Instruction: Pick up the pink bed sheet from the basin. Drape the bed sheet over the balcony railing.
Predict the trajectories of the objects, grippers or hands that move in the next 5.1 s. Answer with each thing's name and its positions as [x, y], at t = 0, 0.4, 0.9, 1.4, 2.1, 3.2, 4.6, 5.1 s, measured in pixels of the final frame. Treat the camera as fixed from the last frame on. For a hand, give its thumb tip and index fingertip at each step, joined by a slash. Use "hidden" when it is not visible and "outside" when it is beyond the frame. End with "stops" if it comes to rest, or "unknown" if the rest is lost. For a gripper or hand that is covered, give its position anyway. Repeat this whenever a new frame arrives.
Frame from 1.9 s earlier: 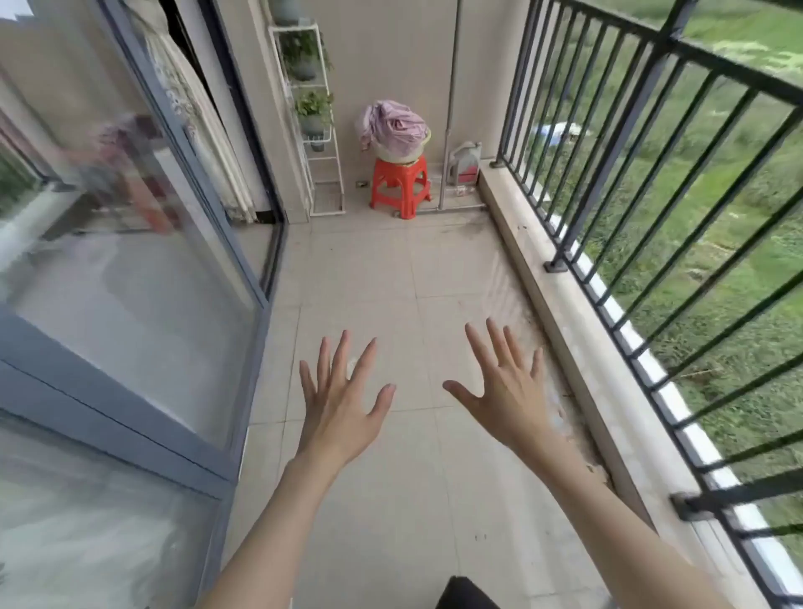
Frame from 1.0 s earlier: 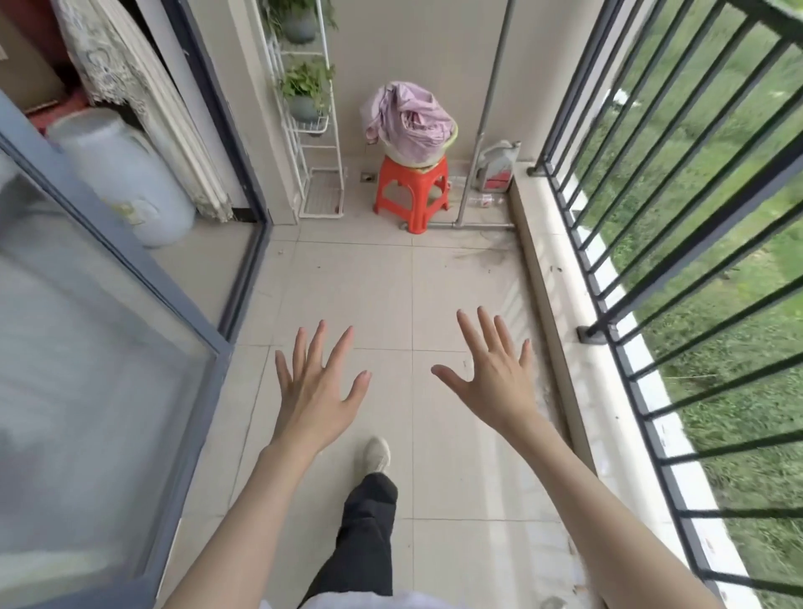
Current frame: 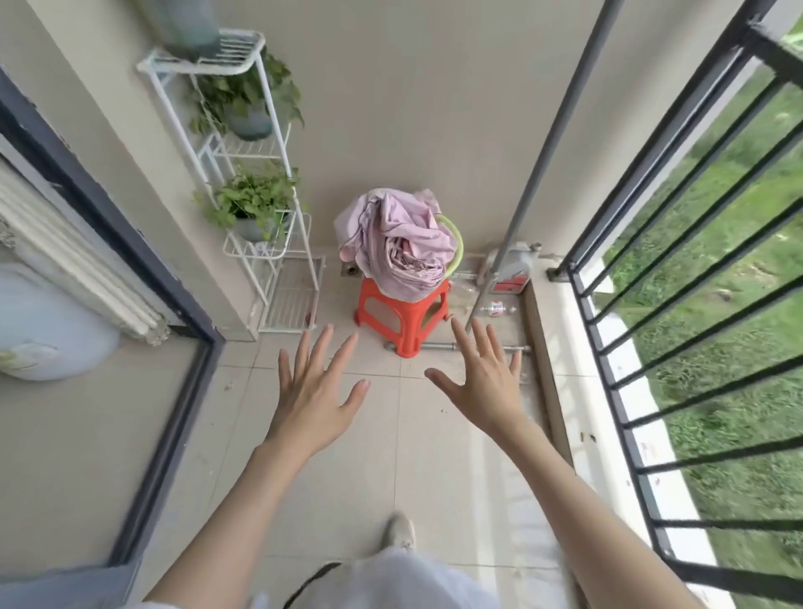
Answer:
pink patterned bed sheet: [394, 241] [394, 241] [394, 241] [394, 241] [401, 223] [403, 69] outside outside
left hand: [363, 376]/[351, 328] [379, 283]/[372, 252] [386, 243]/[391, 220] [413, 256]/[417, 227] [424, 229]/[417, 222] outside outside outside
right hand: [426, 368]/[454, 313] [424, 277]/[447, 241] [419, 230]/[440, 228] [440, 261]/[421, 273] [454, 224]/[435, 231] outside outside outside

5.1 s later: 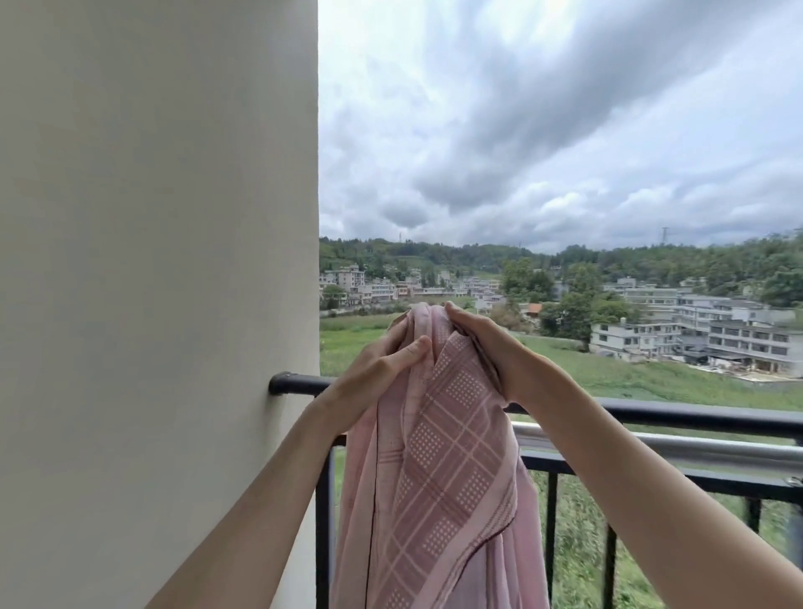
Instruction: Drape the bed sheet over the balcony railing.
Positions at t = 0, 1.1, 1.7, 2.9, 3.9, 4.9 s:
pink patterned bed sheet: [439, 471] [562, 581] outside outside outside outside
left hand: [431, 335]/[427, 308] [524, 410]/[507, 371] [604, 607]/[516, 507] [448, 556]/[446, 543] outside [507, 456]/[514, 444]
right hand: [438, 307]/[412, 337] [556, 389]/[607, 434] [555, 589]/[525, 539] [609, 481]/[575, 466] [671, 546]/[612, 527] [568, 448]/[558, 444]

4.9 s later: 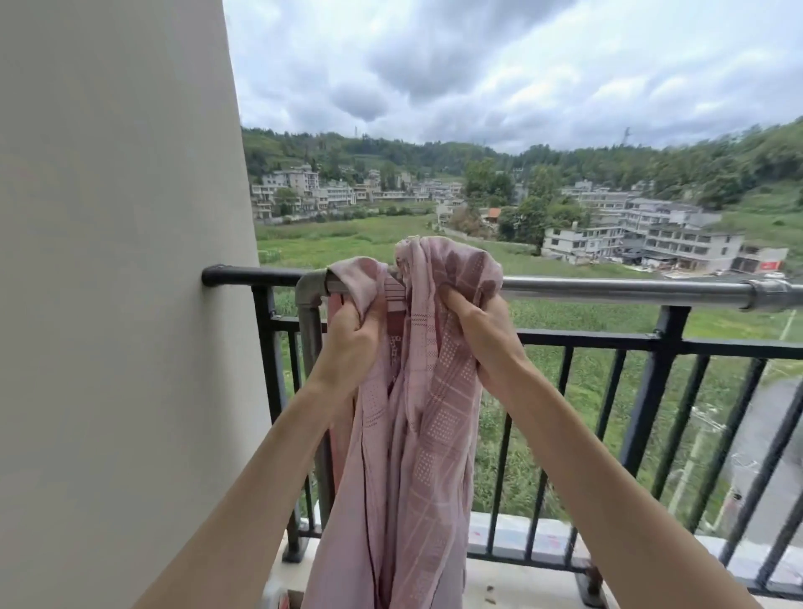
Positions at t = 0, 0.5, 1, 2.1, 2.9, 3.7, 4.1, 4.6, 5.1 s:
pink patterned bed sheet: [408, 421] [536, 403] [525, 410] [456, 398] [467, 398] [559, 405] [596, 412] [575, 417] [603, 413]
left hand: [385, 296]/[397, 290] [479, 243]/[489, 247] [428, 293]/[428, 289] [254, 281]/[238, 269] [529, 283]/[516, 266] [522, 274]/[501, 282] [691, 317]/[631, 270] [644, 290]/[627, 272] [647, 289]/[625, 275]
right hand: [438, 289]/[431, 286] [623, 258]/[641, 283] [456, 286]/[462, 259] [371, 284]/[373, 270] [532, 309]/[545, 264] [660, 320]/[678, 270] [735, 315]/[796, 296] [697, 317]/[693, 323] outside/[786, 275]

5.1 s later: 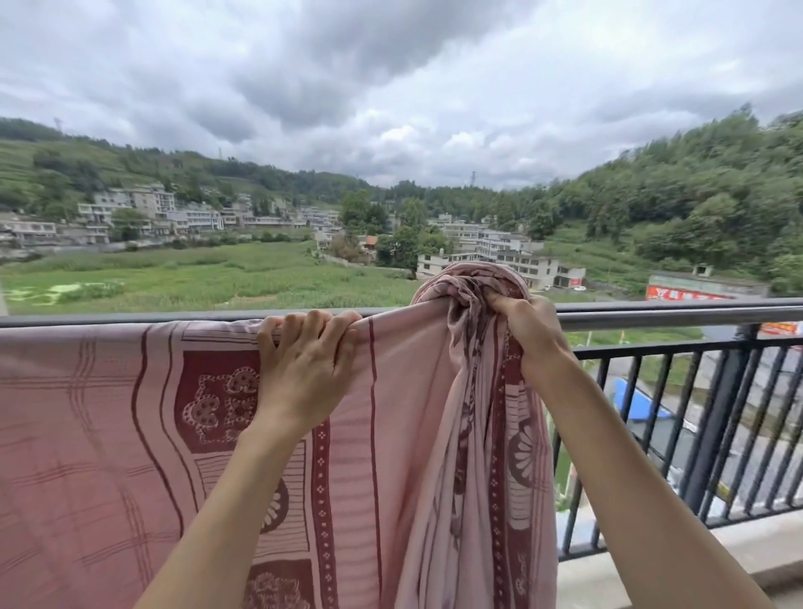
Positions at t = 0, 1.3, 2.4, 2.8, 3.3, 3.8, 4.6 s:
pink patterned bed sheet: [326, 465] [453, 457] [473, 450] [509, 439] [612, 432] [643, 428] [760, 416]
left hand: [352, 331]/[354, 315] [472, 324]/[439, 312] [463, 319]/[447, 308] [596, 315]/[572, 296] [584, 312]/[549, 316] [637, 311]/[613, 303] [715, 313]/[674, 313]
right hand: [485, 297]/[476, 307] [538, 341]/[504, 347] [610, 330]/[593, 332] [623, 333]/[603, 330] [699, 318]/[682, 320] [720, 331]/[697, 328] outside

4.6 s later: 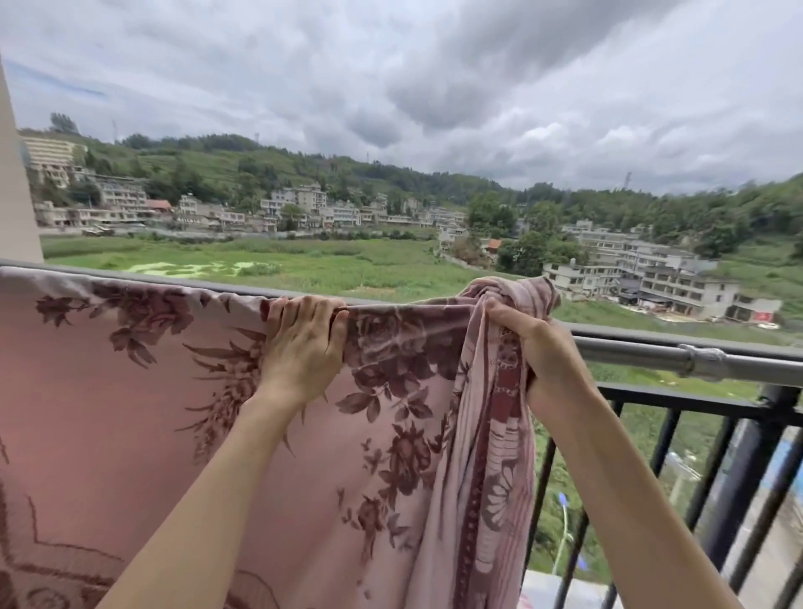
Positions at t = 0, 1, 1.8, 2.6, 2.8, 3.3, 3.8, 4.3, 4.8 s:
pink patterned bed sheet: [295, 446] [349, 432] [521, 473] [562, 464] [546, 473] [552, 472] [646, 491] [749, 505] [730, 503]
left hand: [342, 310]/[337, 308] [502, 332]/[499, 310] [526, 334]/[499, 325] [538, 338]/[494, 329] [527, 338]/[497, 329] [718, 362]/[683, 329] [725, 347]/[648, 322] [687, 342]/[649, 342] [786, 365]/[747, 353]
right hand: [481, 302]/[473, 312] [548, 348]/[545, 361] [731, 313]/[725, 314] [762, 302]/[767, 292] [769, 348]/[778, 355] [748, 373]/[723, 377] [797, 363]/[795, 370] outside outside

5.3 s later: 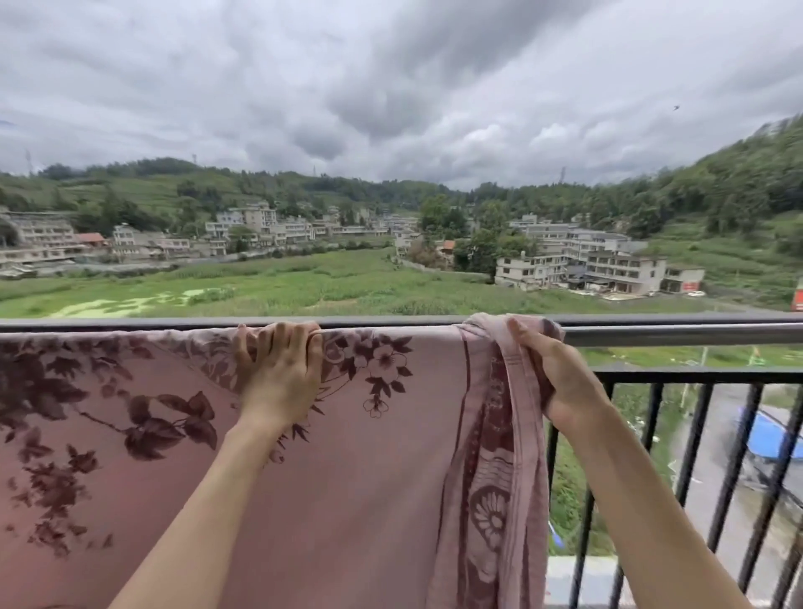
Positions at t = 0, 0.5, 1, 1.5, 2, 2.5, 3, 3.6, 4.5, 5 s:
pink patterned bed sheet: [295, 465] [295, 474] [422, 500] [419, 496] [547, 460] [697, 428] outside outside outside outside
left hand: [312, 335]/[312, 337] [392, 362]/[394, 335] [562, 401]/[547, 398] [526, 370]/[533, 374] [661, 315]/[630, 295] outside/[802, 297] outside outside outside outside
right hand: [499, 322]/[498, 331] [548, 339]/[507, 362] [600, 340]/[541, 389] [547, 354]/[544, 367] [691, 275]/[697, 279] outside outside outside [778, 331]/[787, 326] [747, 383]/[751, 389]

